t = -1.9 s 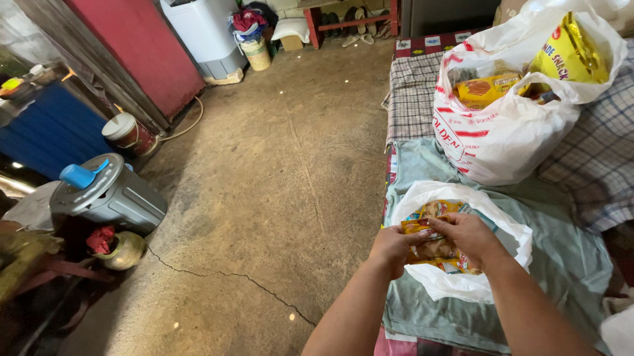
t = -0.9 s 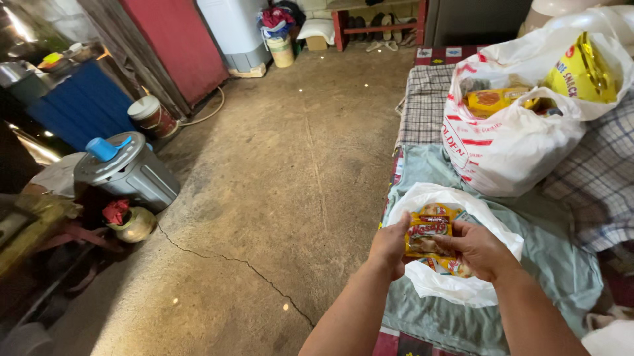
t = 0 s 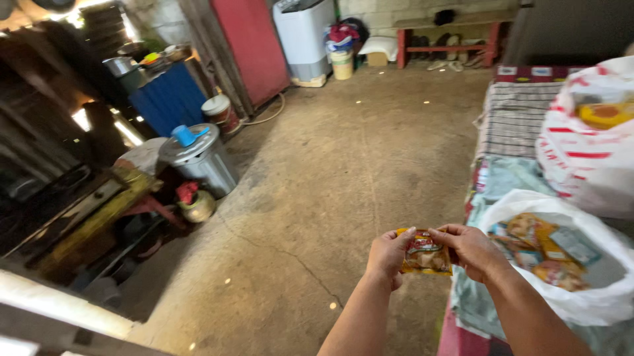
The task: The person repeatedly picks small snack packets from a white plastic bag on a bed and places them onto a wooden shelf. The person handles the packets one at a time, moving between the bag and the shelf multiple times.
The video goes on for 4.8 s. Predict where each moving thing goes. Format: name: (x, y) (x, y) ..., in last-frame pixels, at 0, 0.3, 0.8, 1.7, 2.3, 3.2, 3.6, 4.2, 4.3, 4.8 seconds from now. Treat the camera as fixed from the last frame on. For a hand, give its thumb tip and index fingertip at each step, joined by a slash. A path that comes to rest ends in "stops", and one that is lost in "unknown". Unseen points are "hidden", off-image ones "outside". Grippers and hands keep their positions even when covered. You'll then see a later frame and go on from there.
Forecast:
yellow Masako seasoning packet: (424, 252) (388, 263) (336, 262) (200, 335) outside outside outside hidden hidden hidden
left hand: (412, 229)/(415, 234) (372, 241)/(373, 249) (315, 265)/(321, 267) outside outside outside outside unknown
right hand: (432, 231)/(428, 237) (386, 242)/(386, 246) (331, 239)/(330, 244) (184, 338)/(183, 343) outside outside outside unknown

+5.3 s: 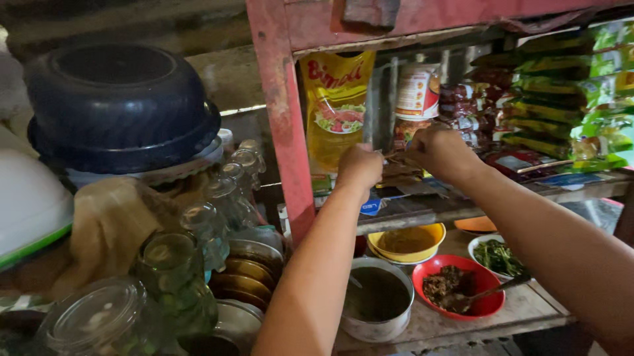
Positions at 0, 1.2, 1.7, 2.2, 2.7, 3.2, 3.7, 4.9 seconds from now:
left hand: (379, 156)/(380, 152) (381, 160)/(385, 147) (526, 206)/(531, 197) outside unknown
right hand: (411, 156)/(419, 152) (423, 171)/(414, 157) (538, 217)/(535, 205) outside unknown

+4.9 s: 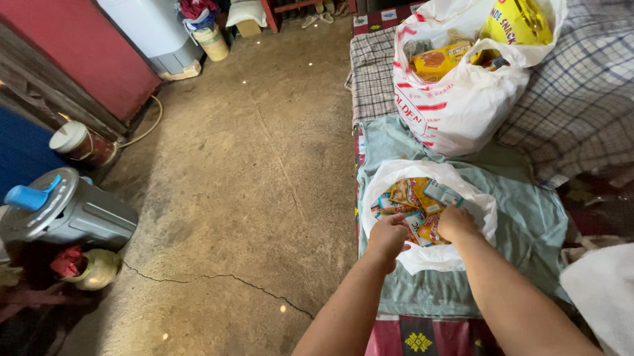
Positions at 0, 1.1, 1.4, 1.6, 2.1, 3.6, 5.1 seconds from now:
yellow Masako seasoning packet: hidden (419, 202) (411, 213) (416, 216) (417, 220) (410, 209) (400, 212)
left hand: (408, 232)/(407, 215) (414, 210)/(407, 206) (412, 214)/(413, 210) (406, 207)/(409, 210) (398, 198)/(404, 206) (406, 215)/(405, 217) (398, 217)/(401, 217)
right hand: (440, 224)/(446, 215) (427, 204)/(422, 200) (418, 202)/(413, 207) (417, 204)/(413, 207) (420, 200)/(412, 206) (415, 207)/(414, 213) (413, 209)/(409, 218)

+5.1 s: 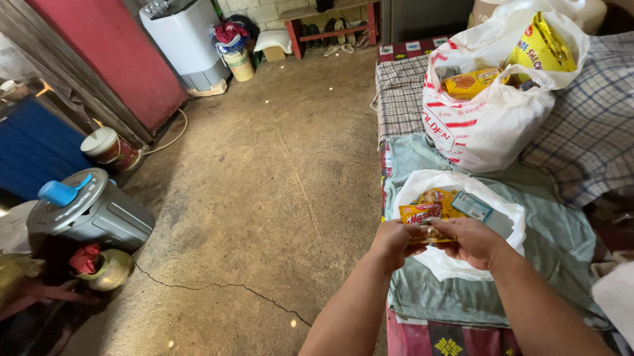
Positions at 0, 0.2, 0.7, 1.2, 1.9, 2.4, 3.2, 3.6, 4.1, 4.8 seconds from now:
yellow Masako seasoning packet: (424, 222) (425, 225) (426, 227) (424, 242) (384, 255) (325, 269) outside outside outside hidden
left hand: (423, 227)/(425, 227) (423, 227)/(425, 227) (421, 227)/(419, 222) (419, 238)/(419, 238) (377, 249)/(380, 252) (323, 297)/(325, 296) outside outside outside unknown
right hand: (437, 221)/(433, 230) (435, 223)/(432, 230) (437, 225)/(434, 230) (431, 233)/(426, 237) (404, 250)/(399, 256) (343, 271)/(342, 275) outside outside outside unknown

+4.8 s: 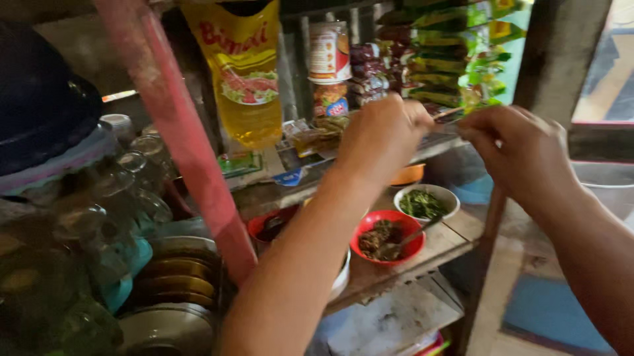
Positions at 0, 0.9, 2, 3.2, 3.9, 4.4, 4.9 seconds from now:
yellow Masako seasoning packet: (446, 117) (309, 122) (324, 123) hidden hidden hidden hidden
left hand: (425, 126)/(429, 125) (289, 113)/(289, 117) (511, 97)/(524, 94) unknown
right hand: (467, 132)/(469, 123) (326, 120)/(324, 118) (515, 127)/(521, 121) unknown

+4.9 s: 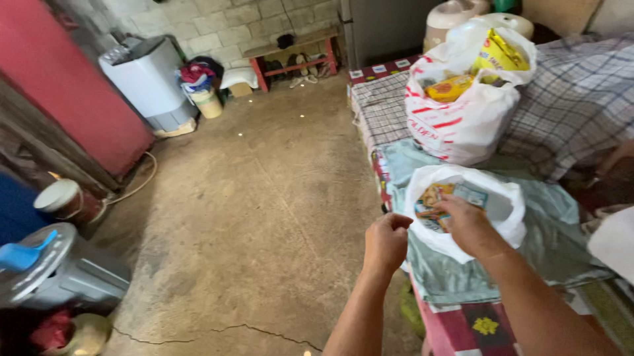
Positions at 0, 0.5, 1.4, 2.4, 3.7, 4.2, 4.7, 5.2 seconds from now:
yellow Masako seasoning packet: hidden hidden hidden hidden (417, 224) (430, 221) (430, 219) (440, 223)
left hand: (400, 228)/(409, 220) (426, 218)/(426, 208) (446, 269)/(439, 262) (449, 267)/(432, 256) (451, 269)/(431, 259) (417, 207)/(435, 220) (423, 212)/(425, 211) (428, 208)/(431, 213)
right hand: (447, 220)/(436, 204) (470, 207)/(462, 199) (434, 239)/(440, 231) (417, 238)/(406, 219) (414, 234)/(421, 213) (440, 220)/(432, 213) (457, 230)/(455, 228) (445, 207)/(438, 210)

